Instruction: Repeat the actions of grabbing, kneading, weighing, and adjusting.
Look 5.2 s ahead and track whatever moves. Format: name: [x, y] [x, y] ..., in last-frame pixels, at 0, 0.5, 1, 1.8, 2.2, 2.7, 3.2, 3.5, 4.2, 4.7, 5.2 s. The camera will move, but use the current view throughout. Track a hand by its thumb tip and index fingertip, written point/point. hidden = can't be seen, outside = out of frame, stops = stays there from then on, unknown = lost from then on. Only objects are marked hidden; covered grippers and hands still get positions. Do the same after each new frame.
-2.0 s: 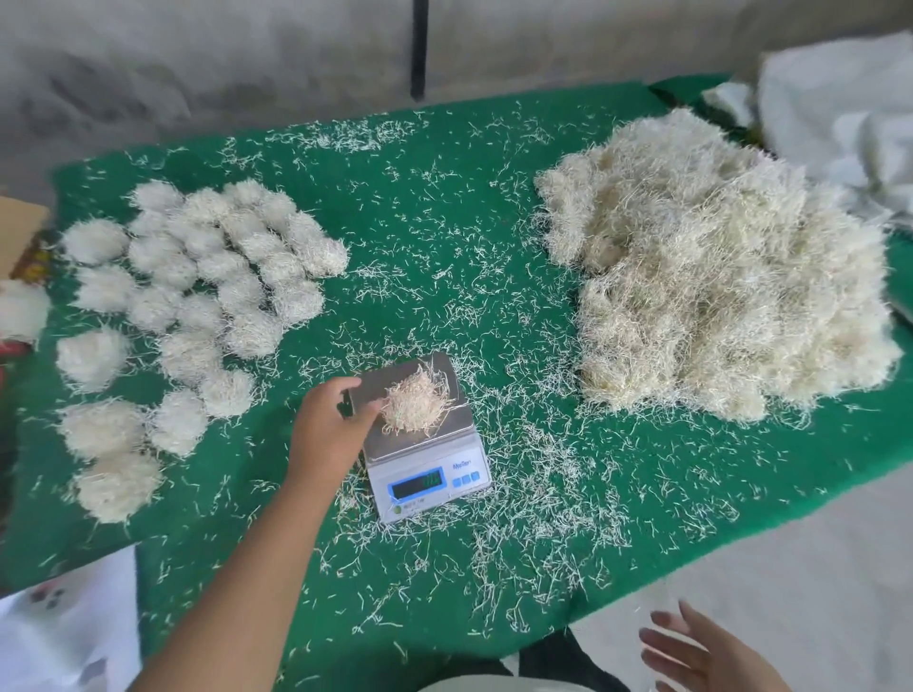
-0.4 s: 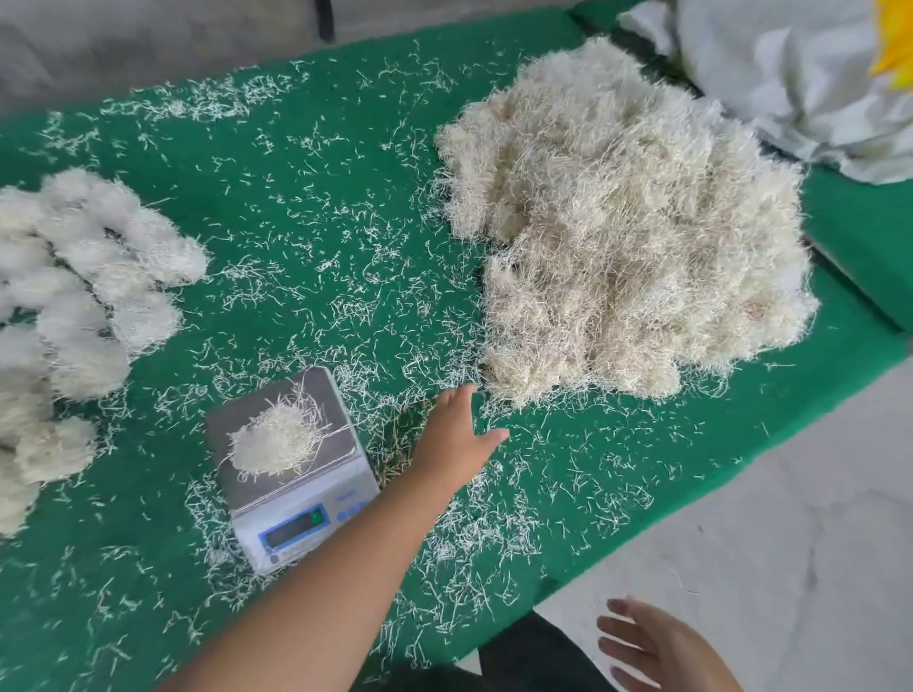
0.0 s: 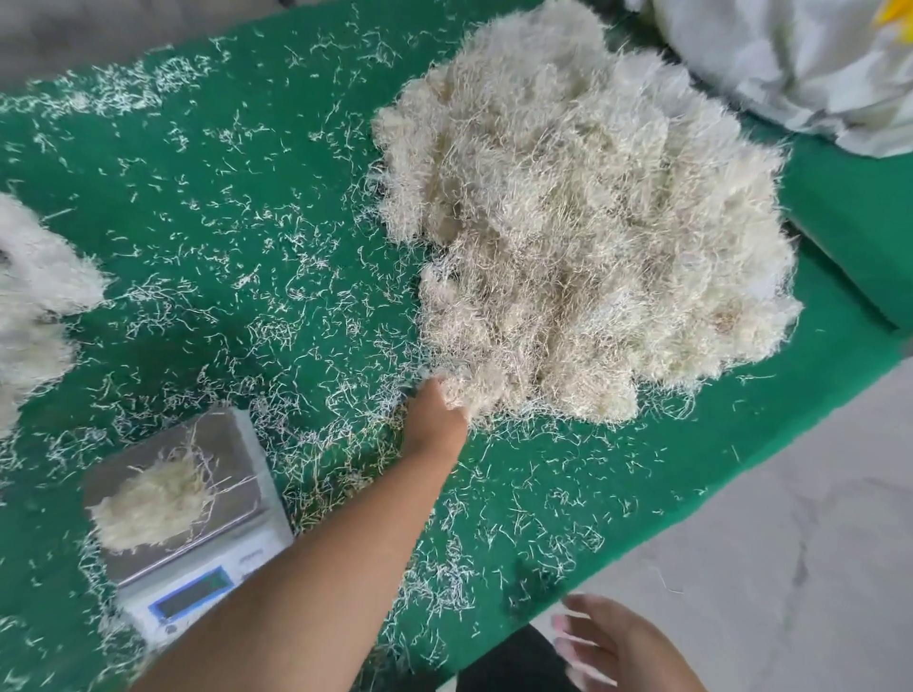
ball of white shredded paper: [153, 504] [153, 504] [153, 504] [153, 504] [153, 504] [153, 504] [153, 504] [153, 504] [161, 493] [191, 510] [187, 588]
small tuft of white paper shreds: [456, 391] [459, 408] [336, 513] [84, 489] [53, 508] [53, 508] hidden hidden hidden hidden hidden
left hand: [459, 411]/[440, 377] [447, 434]/[433, 375] [284, 554]/[293, 593] [63, 534]/[86, 464] outside [138, 649]/[145, 632] [79, 524]/[68, 524] [99, 463]/[47, 424] [200, 517]/[113, 455] [200, 538]/[172, 493] [144, 603]/[125, 630]
right hand: [569, 607]/[558, 622] [454, 408]/[465, 395] [485, 321]/[477, 329] [463, 453]/[480, 435] [460, 446]/[480, 420] [396, 450]/[407, 444] [406, 544]/[421, 520] [410, 587]/[411, 575] [380, 512]/[381, 492] [214, 550]/[236, 501] [357, 450]/[344, 458]

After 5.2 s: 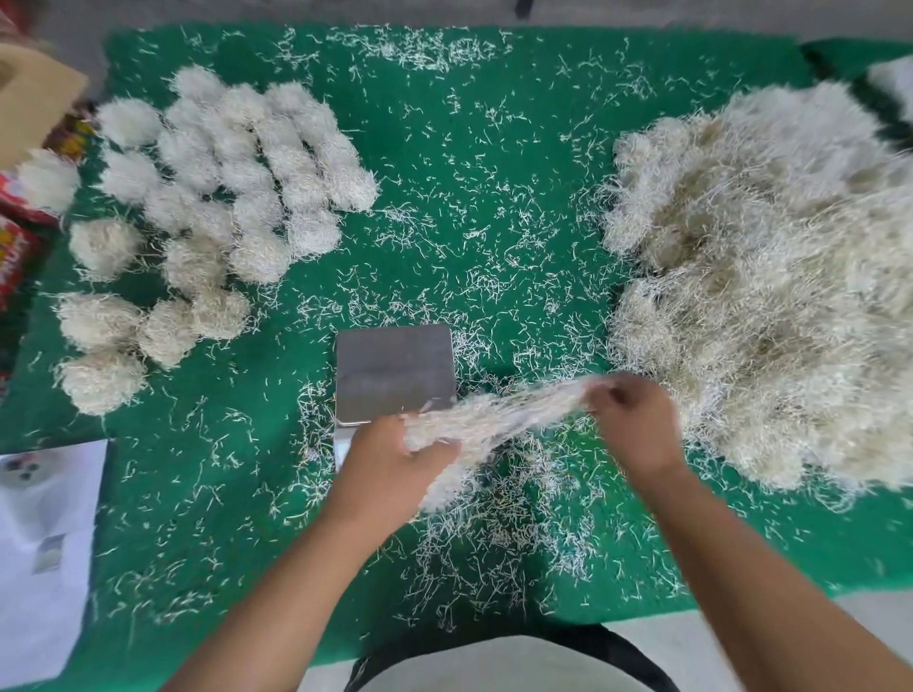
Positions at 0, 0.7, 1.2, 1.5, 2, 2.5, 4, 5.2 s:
ball of white shredded paper: [449, 442] [418, 366] [396, 369] [396, 369] [396, 369] [402, 361] [398, 368] [398, 368]
left hand: [454, 435]/[417, 449] [405, 395]/[417, 345] [290, 444]/[267, 408] [281, 447]/[262, 410] [347, 412]/[298, 361] [460, 349]/[442, 320] [496, 526]/[497, 537] [264, 392]/[255, 398]
right hand: [594, 400]/[583, 401] [656, 458]/[649, 465] [679, 460]/[681, 508] [632, 430]/[639, 473] [638, 443]/[643, 486] [684, 519]/[688, 559] [653, 441]/[641, 443] [651, 502]/[639, 522]

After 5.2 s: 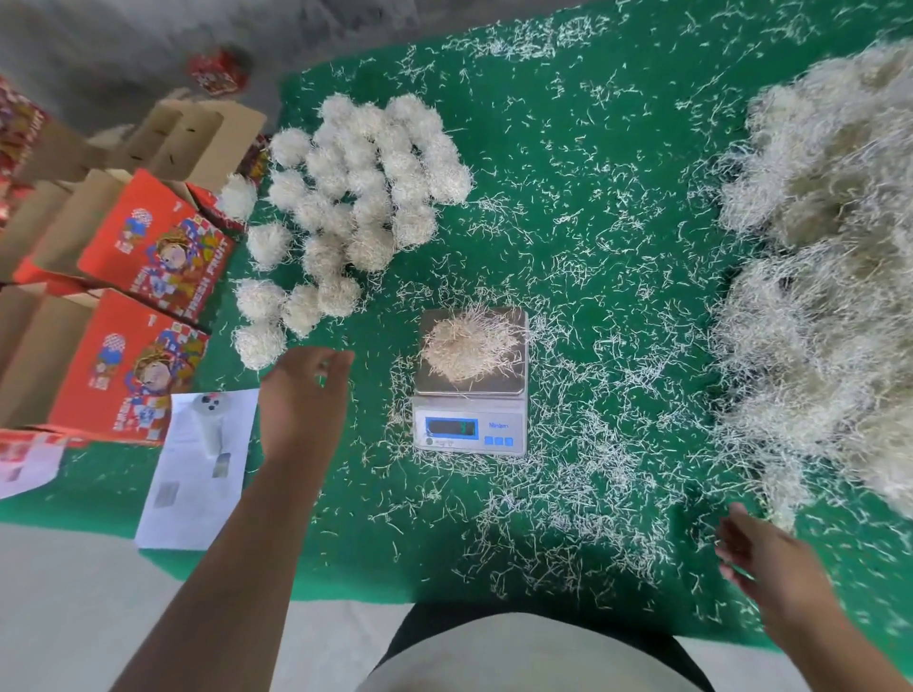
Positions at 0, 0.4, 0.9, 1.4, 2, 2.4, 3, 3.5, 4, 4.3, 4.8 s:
ball of white shredded paper: [469, 345] [469, 345] [484, 344] [495, 385] [517, 403] [574, 386] [896, 497] outside hidden outside outside
left hand: [339, 351]/[335, 357] [366, 335]/[363, 334] [506, 348]/[503, 292] [508, 380]/[503, 379] [489, 349]/[497, 365] [590, 387]/[580, 350] outside unknown
right hand: [734, 512]/[718, 533] [730, 553]/[719, 566] [698, 639]/[689, 653] [666, 640]/[654, 650] [545, 351]/[468, 362] [668, 381]/[540, 408] outside outside unknown

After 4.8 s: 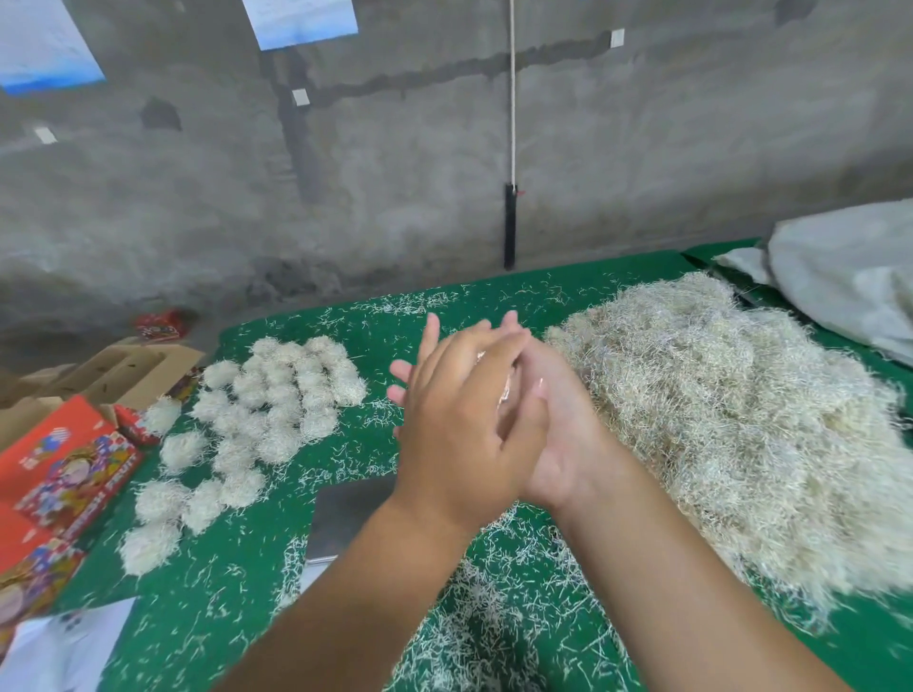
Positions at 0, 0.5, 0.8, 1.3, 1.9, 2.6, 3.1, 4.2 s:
ball of white shredded paper: [504, 388] [369, 492] [359, 593] [362, 516] [353, 514] [353, 514] [352, 514] hidden
left hand: [528, 376]/[521, 336] [344, 428]/[371, 450] [330, 549]/[344, 517] [221, 684]/[235, 678] [220, 673]/[233, 673] [255, 691]/[265, 687] [261, 585]/[242, 566] unknown
right hand: [499, 309]/[430, 346] [366, 480]/[353, 497] [348, 590]/[352, 594] [357, 502]/[381, 505] [469, 529]/[484, 526] [459, 533]/[468, 524] [334, 526]/[354, 482] unknown

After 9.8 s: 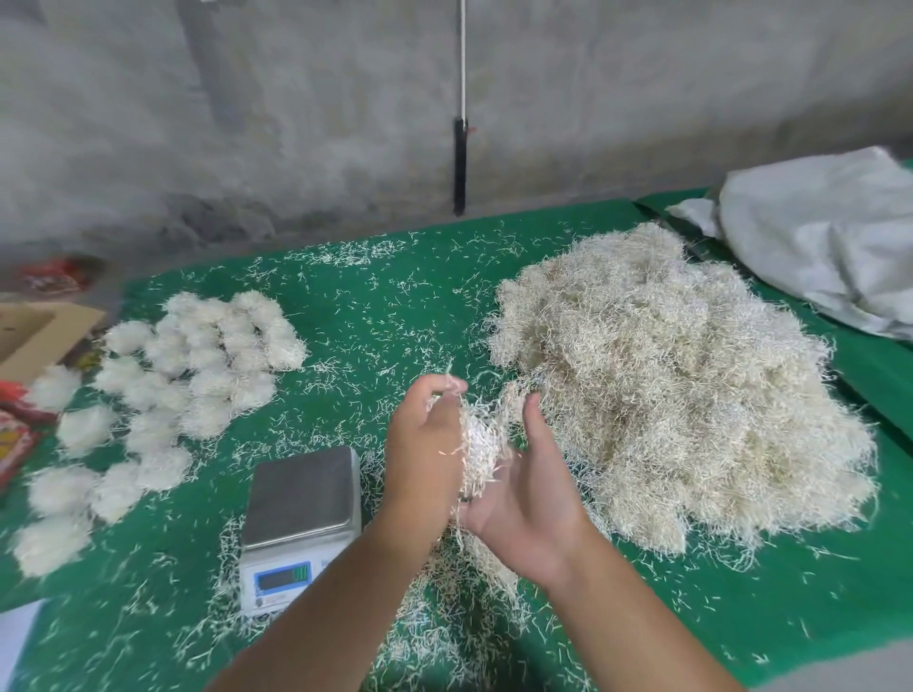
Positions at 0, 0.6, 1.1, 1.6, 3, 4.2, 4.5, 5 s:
ball of white shredded paper: [475, 447] [511, 445] [464, 454] [512, 444] [490, 298] outside outside outside
left hand: [446, 391]/[467, 378] [458, 416]/[489, 436] [447, 412]/[463, 402] [497, 414]/[498, 390] [498, 248]/[490, 238] outside outside outside
right hand: [535, 394]/[481, 420] [518, 376]/[507, 412] [513, 421]/[479, 439] [521, 390]/[475, 419] [489, 305]/[511, 284] outside outside outside

